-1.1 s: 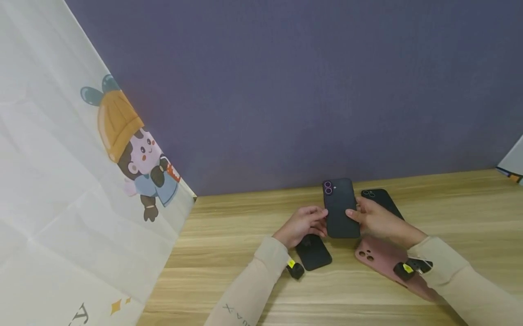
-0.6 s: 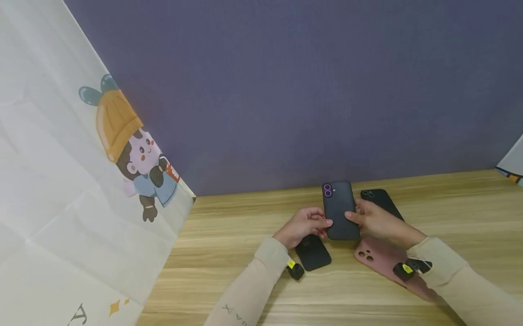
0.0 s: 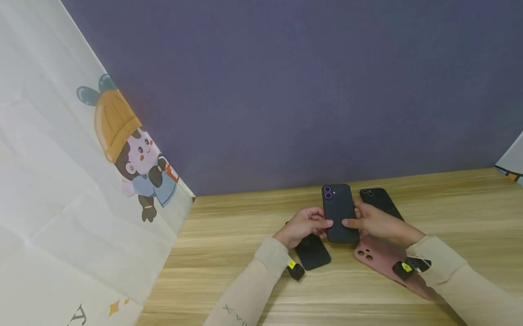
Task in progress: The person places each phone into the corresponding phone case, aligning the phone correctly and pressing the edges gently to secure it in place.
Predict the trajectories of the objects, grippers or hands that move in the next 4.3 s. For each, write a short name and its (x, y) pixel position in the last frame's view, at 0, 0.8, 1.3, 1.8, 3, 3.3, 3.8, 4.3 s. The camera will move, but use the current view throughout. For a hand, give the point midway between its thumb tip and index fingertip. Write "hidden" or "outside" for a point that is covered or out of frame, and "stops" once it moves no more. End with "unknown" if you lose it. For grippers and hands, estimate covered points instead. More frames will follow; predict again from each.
black-cased phone with purple camera rings: (340, 214) (340, 213) (339, 213) (339, 214) (347, 204) (351, 203) (354, 206) (356, 208)
right hand: (347, 213) (349, 212) (349, 212) (349, 212) (357, 204) (360, 205) (366, 205) (368, 202)

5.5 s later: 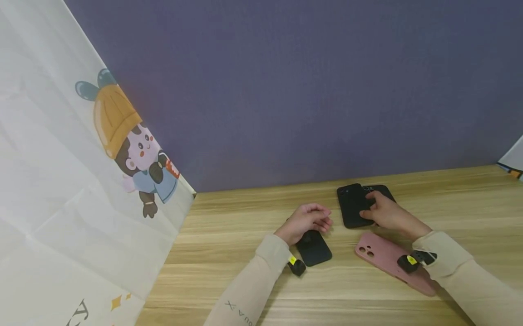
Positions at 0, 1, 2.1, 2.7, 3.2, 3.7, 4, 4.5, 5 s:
dark blue-gray phone: (312, 246) (312, 246) (312, 246) (312, 246) (311, 240) (307, 238) stops
left hand: (334, 215) (334, 215) (329, 212) (314, 214) (322, 229) (321, 231) (320, 229) (318, 227) (316, 231)
right hand: (368, 204) (367, 205) (362, 226) (371, 242) (372, 244) stops

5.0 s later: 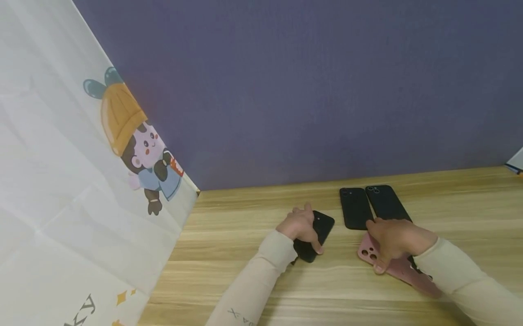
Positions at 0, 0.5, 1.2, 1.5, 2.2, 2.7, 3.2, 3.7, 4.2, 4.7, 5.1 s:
dark blue-gray phone: (314, 235) (318, 236) (320, 232) (317, 231) (313, 222) (317, 213) stops
pink phone case: (399, 264) (399, 264) (399, 264) (399, 264) (397, 263) (397, 264) (398, 264) (395, 264) (389, 260) (382, 256) (375, 253)
left hand: (319, 231) (319, 244) (320, 246) (321, 241) (317, 222) (320, 212) stops
right hand: (376, 248) (376, 248) (377, 248) (378, 246) (382, 247) (381, 244) (381, 243) (379, 243) (375, 238) (370, 233) (367, 230)

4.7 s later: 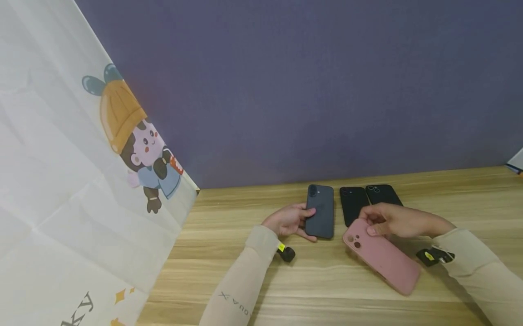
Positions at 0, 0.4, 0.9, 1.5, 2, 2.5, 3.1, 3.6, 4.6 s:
pink phone case: (382, 255) (375, 253) (371, 248) (368, 241) (363, 233) (359, 229) (356, 221) (352, 217) (350, 214)
right hand: (370, 233) (367, 229) (365, 225) (364, 219) (363, 210) (362, 206) (364, 199) stops

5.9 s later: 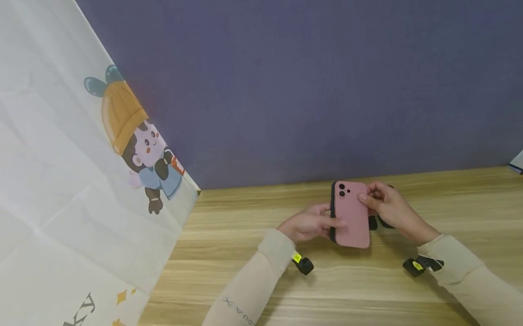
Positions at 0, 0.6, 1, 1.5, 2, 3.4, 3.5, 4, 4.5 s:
pink phone case: (352, 215) (353, 217) (352, 227) (340, 198) (341, 196) (339, 214) stops
left hand: (352, 216) (354, 222) (352, 233) (344, 204) (347, 223) (324, 192) (323, 193) (320, 195) (324, 194)
right hand: (365, 196) (366, 191) (367, 202) (354, 214) (355, 211) (350, 217) stops

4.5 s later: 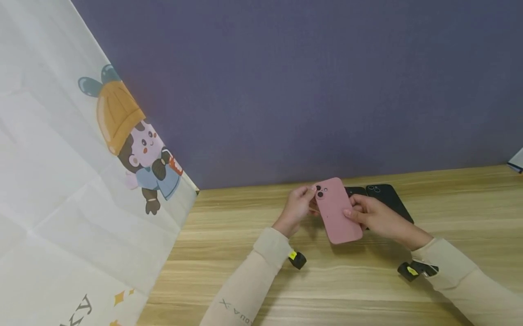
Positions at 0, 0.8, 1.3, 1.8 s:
left hand: (323, 192) (331, 207) (326, 215) (322, 214)

